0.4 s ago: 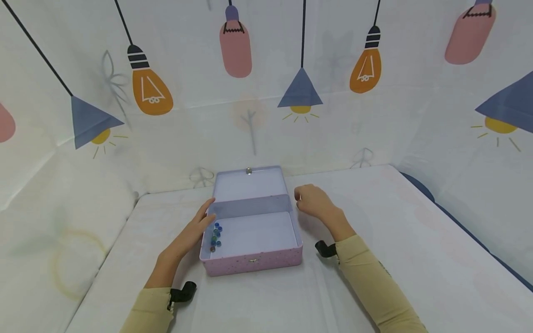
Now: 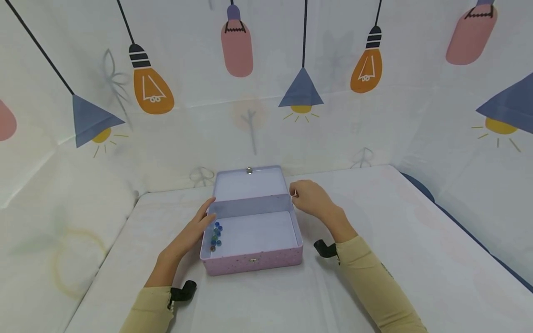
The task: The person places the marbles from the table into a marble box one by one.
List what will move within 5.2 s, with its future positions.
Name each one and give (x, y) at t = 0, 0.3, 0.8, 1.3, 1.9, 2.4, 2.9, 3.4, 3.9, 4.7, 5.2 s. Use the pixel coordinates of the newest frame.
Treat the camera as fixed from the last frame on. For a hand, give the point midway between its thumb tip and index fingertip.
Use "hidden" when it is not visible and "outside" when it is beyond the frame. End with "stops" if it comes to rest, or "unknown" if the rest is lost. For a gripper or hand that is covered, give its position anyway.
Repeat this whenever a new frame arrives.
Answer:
greenish glass marble: (295, 194) (292, 195) (282, 202) (274, 213) (268, 225) (264, 232) (264, 231) (225, 243) stops
right hand: (294, 197) (291, 198) (279, 207) (273, 220) (272, 230) (268, 238) (265, 237) (262, 232) (274, 215) (290, 198) (303, 197)

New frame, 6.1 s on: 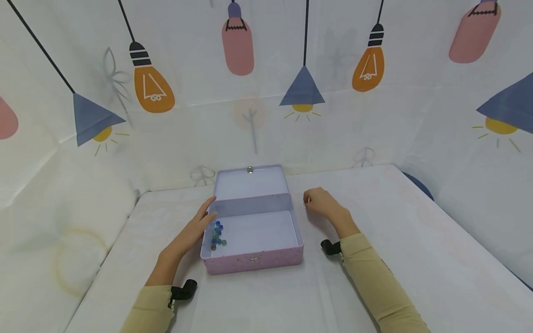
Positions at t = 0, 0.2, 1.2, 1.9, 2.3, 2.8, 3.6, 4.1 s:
greenish glass marble: (306, 203) (307, 202) (303, 195) (290, 195) (280, 203) (273, 217) (264, 231) (265, 231)
right hand: (309, 205) (308, 206) (302, 198) (287, 198) (278, 209) (272, 221) (268, 237) (269, 238)

